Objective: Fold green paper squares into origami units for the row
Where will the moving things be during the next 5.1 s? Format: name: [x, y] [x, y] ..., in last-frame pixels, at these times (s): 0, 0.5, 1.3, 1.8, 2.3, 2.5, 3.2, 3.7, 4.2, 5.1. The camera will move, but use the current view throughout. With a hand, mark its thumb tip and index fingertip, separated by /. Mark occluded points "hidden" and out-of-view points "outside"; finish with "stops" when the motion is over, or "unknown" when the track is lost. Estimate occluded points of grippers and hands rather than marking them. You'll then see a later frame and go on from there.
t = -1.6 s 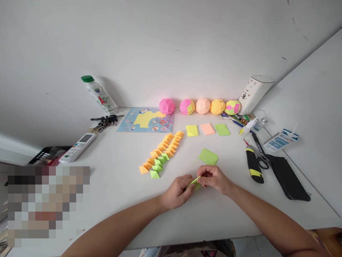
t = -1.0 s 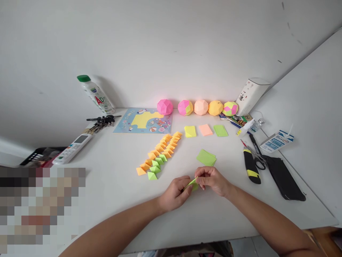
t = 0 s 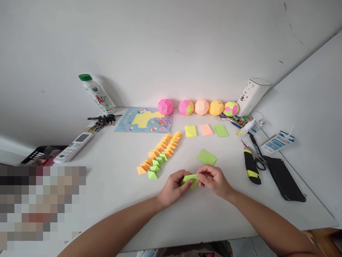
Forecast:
green origami paper piece: [191, 180] [191, 181] [191, 184] [191, 185] [191, 187] [190, 188] [190, 185] [192, 185] [192, 182] [189, 183]
left hand: [193, 180]/[193, 180] [192, 179]/[192, 174] [191, 177]/[189, 181] [189, 175]/[189, 181] [193, 179]/[192, 185] [192, 178]/[191, 187] [192, 179]/[190, 183] [192, 180]/[190, 184] [189, 176]/[185, 182] [191, 180]/[194, 176]
right hand: [197, 175]/[198, 178] [196, 179]/[191, 175] [195, 179]/[192, 179] [195, 179]/[191, 178] [195, 182]/[190, 180] [195, 182]/[191, 180] [195, 180]/[195, 185] [197, 181]/[197, 186] [203, 175]/[204, 178] [195, 178]/[197, 181]

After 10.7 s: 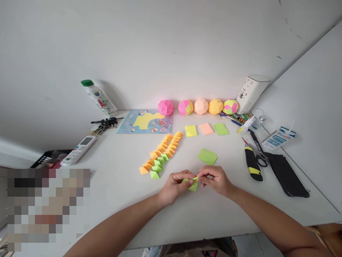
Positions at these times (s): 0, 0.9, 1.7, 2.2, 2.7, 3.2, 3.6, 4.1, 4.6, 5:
green origami paper piece: [192, 183] [190, 183] [186, 188] [185, 188] [186, 188] [193, 185] [194, 184] [191, 183] [194, 185] [195, 184]
left hand: [193, 182]/[197, 178] [194, 187]/[198, 180] [192, 187]/[196, 187] [193, 186]/[193, 189] [193, 186]/[195, 187] [192, 182]/[193, 185] [191, 182]/[192, 184] [193, 183]/[194, 184] [192, 180]/[191, 187] [190, 179]/[186, 186]
right hand: [198, 179]/[199, 181] [198, 180]/[200, 183] [196, 184]/[199, 188] [197, 183]/[198, 186] [195, 183]/[197, 187] [196, 181]/[198, 183] [197, 177]/[197, 181] [196, 180]/[198, 181] [197, 178]/[199, 183] [199, 174]/[201, 181]

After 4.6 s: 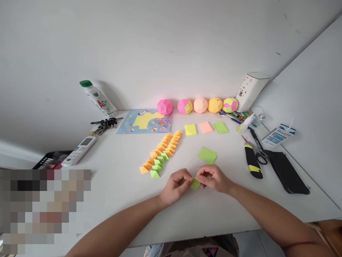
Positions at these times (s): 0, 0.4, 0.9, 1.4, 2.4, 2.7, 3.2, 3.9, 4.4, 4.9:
green origami paper piece: [194, 183] [195, 183] [194, 178] [193, 176] [192, 176] [192, 175] [191, 175] [191, 178] [191, 178] [194, 179]
left hand: [192, 179]/[191, 185] [190, 177]/[186, 185] [187, 174]/[186, 182] [186, 172]/[191, 182] [190, 176]/[193, 171] [192, 179]/[196, 167] [193, 177]/[196, 172] [193, 179]/[197, 179] [193, 179]/[196, 182] [193, 177]/[197, 178]
right hand: [197, 177]/[199, 181] [199, 173]/[201, 179] [203, 165]/[201, 170] [197, 175]/[200, 175] [196, 176]/[201, 179] [196, 176]/[203, 179] [197, 176]/[201, 175] [197, 176]/[197, 174] [197, 176]/[197, 175] [198, 172]/[199, 179]

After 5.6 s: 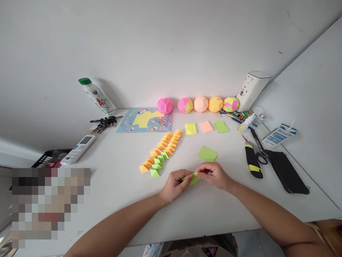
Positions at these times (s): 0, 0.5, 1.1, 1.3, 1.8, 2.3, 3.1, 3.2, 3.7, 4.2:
left hand: [192, 176]/[197, 176] [193, 177]/[197, 178] [193, 175]/[193, 172] [194, 176]/[194, 172] [193, 173]/[192, 175] [193, 173]/[192, 174] [191, 172]/[189, 174] [190, 171]/[188, 174] [194, 173]/[190, 174] [194, 176]/[191, 178]

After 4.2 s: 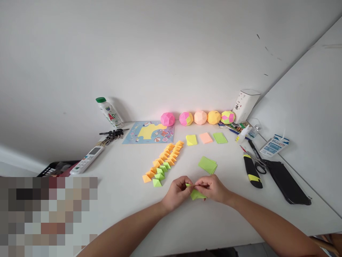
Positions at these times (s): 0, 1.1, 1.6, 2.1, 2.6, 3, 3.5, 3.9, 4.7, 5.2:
green origami paper piece: [196, 193] [195, 184] [194, 182] [194, 187] [193, 186] [192, 188] stops
left hand: [195, 185]/[191, 187] [188, 175]/[187, 180] [190, 178]/[190, 175] [190, 179]/[191, 173] [191, 182]/[193, 177] [192, 184]/[194, 177] [193, 185]/[194, 177] [194, 186]/[195, 180] stops
right hand: [196, 188]/[196, 192] [202, 182]/[204, 185] [197, 180]/[196, 179] [197, 183]/[195, 178] [198, 183]/[195, 181] [197, 183]/[194, 182] [196, 183]/[194, 183] stops

